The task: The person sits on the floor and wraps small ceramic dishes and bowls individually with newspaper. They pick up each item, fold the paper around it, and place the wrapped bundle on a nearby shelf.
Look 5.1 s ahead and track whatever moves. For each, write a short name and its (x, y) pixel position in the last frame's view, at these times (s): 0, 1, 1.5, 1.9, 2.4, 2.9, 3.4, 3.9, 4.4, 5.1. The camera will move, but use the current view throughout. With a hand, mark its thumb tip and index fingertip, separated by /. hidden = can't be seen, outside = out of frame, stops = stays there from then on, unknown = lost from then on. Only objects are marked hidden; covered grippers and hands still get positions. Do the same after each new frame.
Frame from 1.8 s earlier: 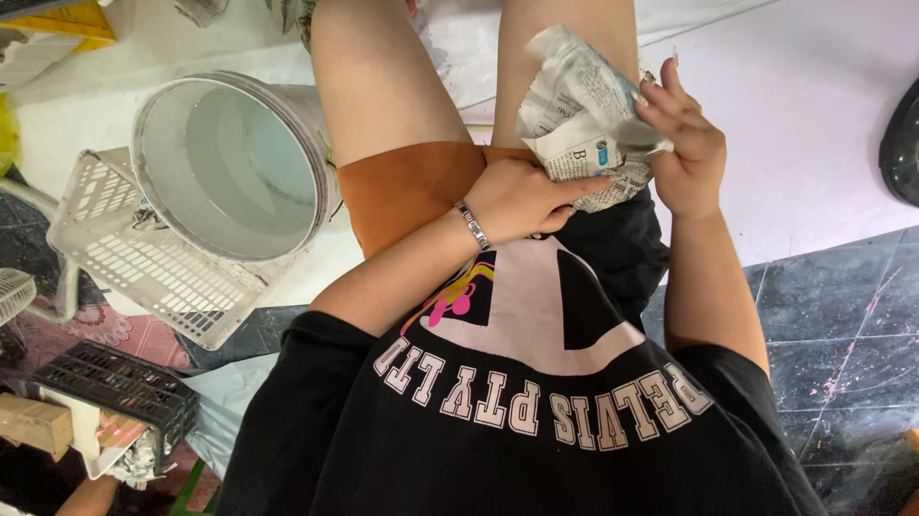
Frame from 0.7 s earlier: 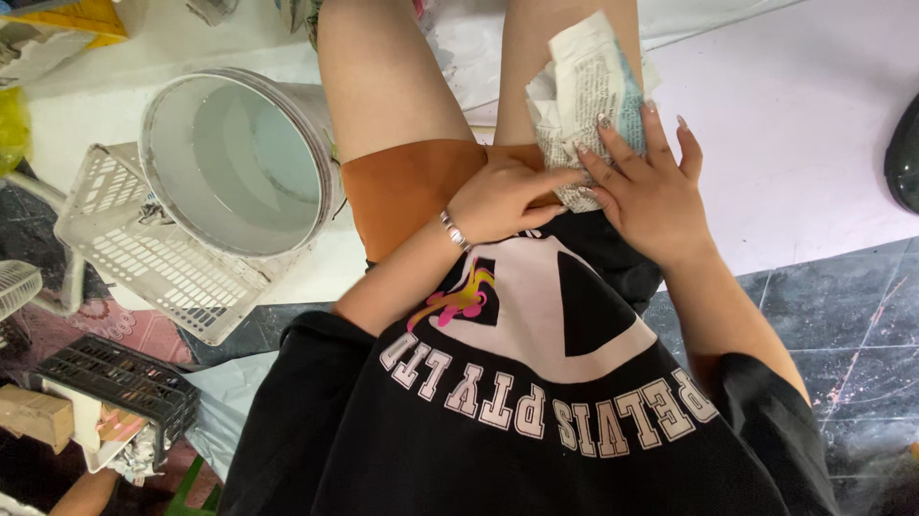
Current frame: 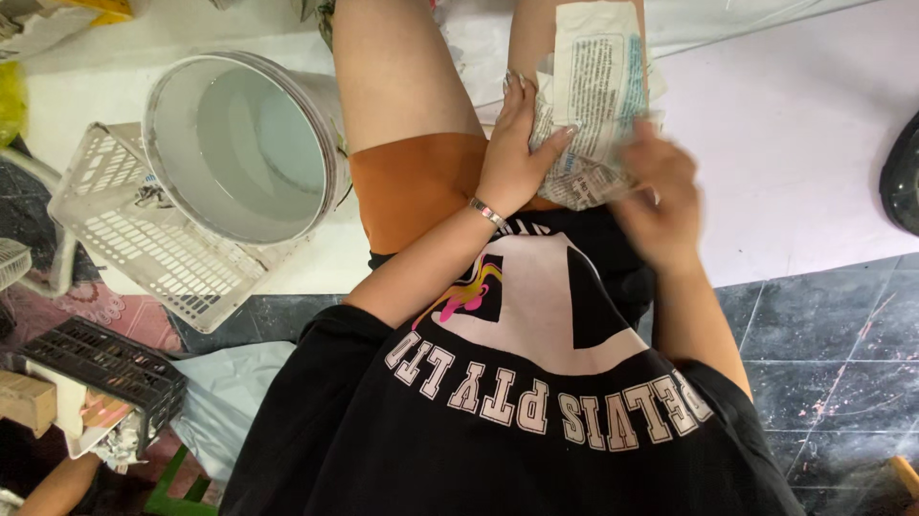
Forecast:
newspaper-wrapped dish with teal print: (589, 132) (582, 152) (584, 151) (585, 148) (579, 149) (582, 157) (590, 155) (592, 160) (594, 157) (588, 153)
left hand: (569, 133)/(524, 77) (569, 148)/(532, 73) (567, 147)/(531, 72) (575, 132)/(529, 70) (587, 122)/(563, 99) (569, 131)/(594, 108) (562, 187)/(602, 133) (556, 227)/(594, 132) (558, 221)/(595, 154) (547, 189)/(583, 199)
right hand: (600, 191)/(623, 143) (617, 169)/(598, 144) (581, 190)/(592, 154) (585, 183)/(586, 154) (583, 186)/(575, 162) (582, 186)/(575, 163) (583, 185)/(583, 161) (590, 181)/(617, 154) (594, 185)/(611, 127) (604, 186)/(595, 132)

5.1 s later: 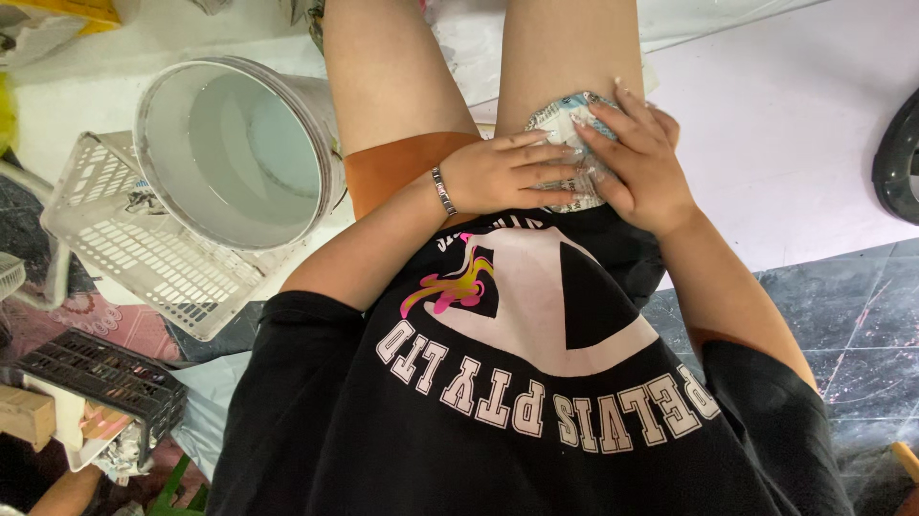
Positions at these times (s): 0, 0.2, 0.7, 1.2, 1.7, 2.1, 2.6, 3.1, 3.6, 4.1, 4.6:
newspaper-wrapped dish with teal print: (577, 151) (580, 151) (593, 127) (578, 86) (603, 89) (604, 101) (597, 97) (566, 89) (516, 124) (506, 126) (505, 124)
left hand: (538, 187)/(574, 196) (543, 188)/(577, 194) (557, 132)/(579, 114) (546, 47)/(563, 42) (583, 65)/(599, 49) (592, 76)/(596, 67) (562, 97)/(546, 33) (513, 99)/(531, 91) (486, 103)/(490, 109) (482, 90)/(487, 89) (447, 75)/(409, 17)
right hand: (595, 182)/(583, 129) (591, 219)/(592, 129) (580, 149)/(586, 103) (643, 37)/(609, 52) (660, 60)/(658, 23) (613, 80)/(623, 52) (639, 77)/(640, 80) (630, 59)/(605, 58) (518, 81)/(531, 57) (513, 79)/(528, 71) (513, 84)/(504, 77)

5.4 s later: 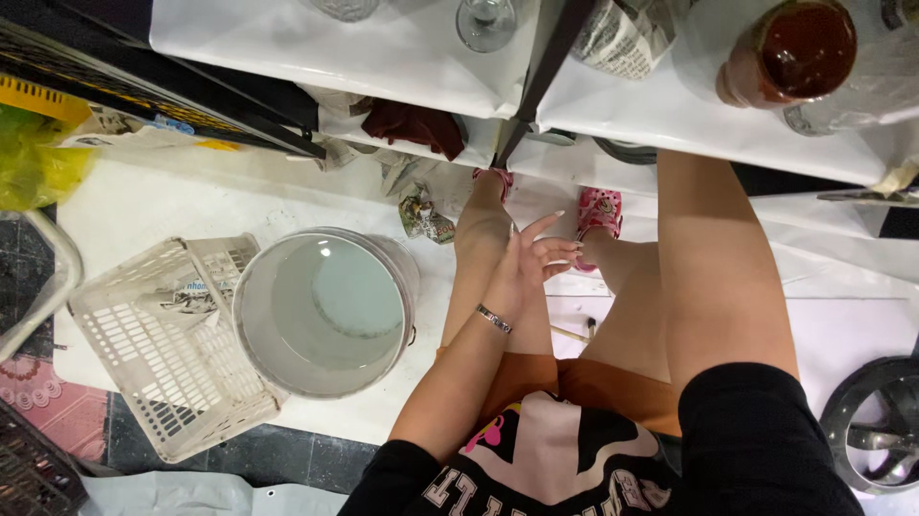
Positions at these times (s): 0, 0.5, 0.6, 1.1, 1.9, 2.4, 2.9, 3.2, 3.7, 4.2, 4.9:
right hand: (700, 18)/(683, 6) (697, 30)/(687, 18) (681, 40)/(673, 26) (541, 114)/(542, 98) (542, 116)/(540, 106) (526, 145)/(541, 115) (777, 213)/(791, 215) (727, 190)/(764, 179) (749, 179)/(753, 173) (773, 174)/(766, 172) unknown

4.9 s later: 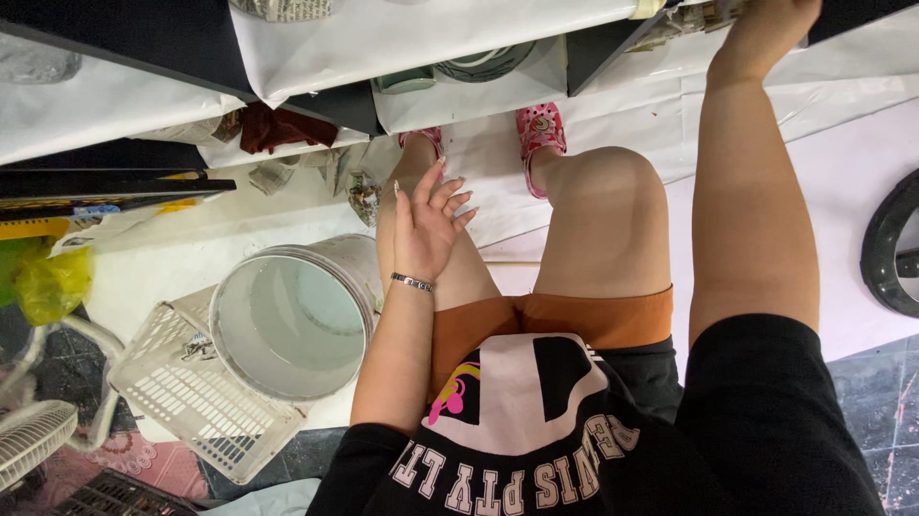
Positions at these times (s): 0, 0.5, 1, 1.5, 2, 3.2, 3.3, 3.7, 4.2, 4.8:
newspaper sheet with football headline: hidden (644, 135) (543, 238) (535, 241) (545, 244) (546, 238) (547, 239) (556, 219) (542, 235) (553, 233)
small white dish with blue rim: hidden hidden (382, 59) (382, 59) (382, 59) (384, 81) (388, 105) (396, 181) (552, 270) (532, 266)
left hand: (396, 190)/(440, 165) (443, 212)/(433, 182) (556, 311)/(545, 250) (597, 329)/(599, 262) (416, 75)/(403, 60) (401, 102)/(387, 90) (399, 124)/(392, 109) (401, 189)/(390, 168) (546, 268)/(549, 249) (530, 273)/(527, 250)

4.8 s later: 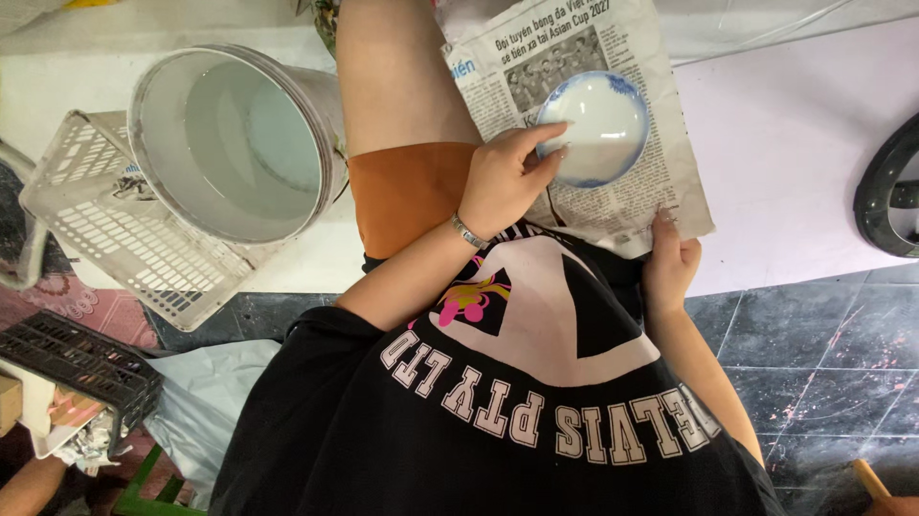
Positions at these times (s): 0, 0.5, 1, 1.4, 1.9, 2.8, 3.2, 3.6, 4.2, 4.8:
newspaper sheet with football headline: (577, 118) (588, 122) (575, 90) (573, 90) (574, 95) (575, 98) (575, 90) (576, 89) (567, 88) (568, 85)
left hand: (559, 154)/(561, 125) (559, 160)/(560, 127) (555, 175)/(558, 142) (553, 173)/(554, 143) (511, 224)/(532, 200) (562, 195)/(559, 176) (563, 189)/(563, 155) (567, 190)/(586, 161) (572, 178)/(593, 149) (571, 180)/(598, 150)
right hand: (663, 216)/(644, 228) (679, 219)/(671, 208) (599, 234)/(627, 184) (593, 208)/(590, 177) (599, 204)/(600, 176) (546, 221)/(584, 176) (586, 170)/(590, 159) (599, 153)/(625, 122) (625, 147)/(643, 123) (648, 99)/(633, 83)

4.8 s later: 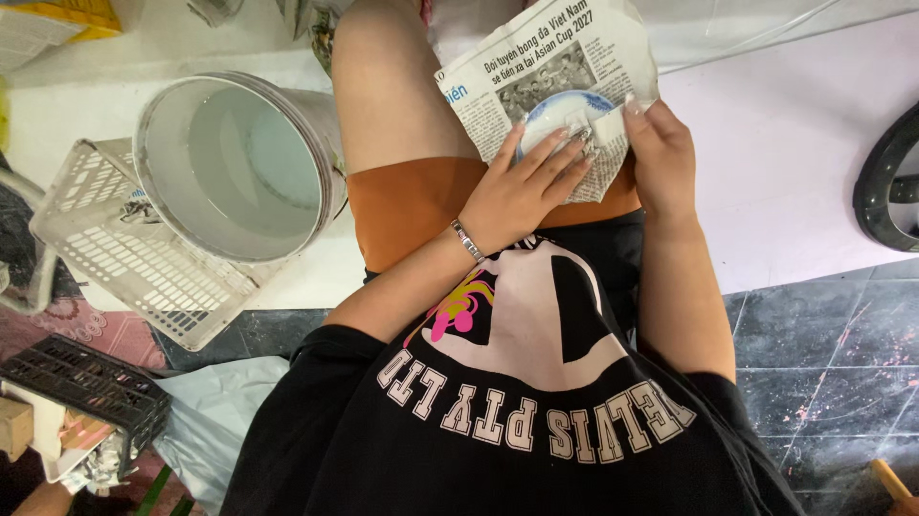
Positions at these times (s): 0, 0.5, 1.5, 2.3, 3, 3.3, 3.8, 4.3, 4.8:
newspaper sheet with football headline: (553, 95) (551, 100) (597, 101) (605, 107) (581, 109) (582, 113) (570, 138) (571, 172) (562, 182)
left hand: (560, 187)/(585, 157) (549, 183)/(588, 163) (535, 172)/(525, 120) (554, 140)/(536, 117) (551, 143)/(542, 117) (551, 147)/(541, 117) (541, 140)/(541, 129) (550, 171)/(543, 159) (541, 168)/(543, 146)
right hand: (632, 105)/(618, 89) (632, 146)/(624, 125) (551, 194)/(562, 165) (630, 171)/(648, 139) (590, 162)/(581, 125) (563, 180)/(566, 135) (553, 220)/(547, 200) (582, 165)/(571, 142) (578, 175)/(565, 151)

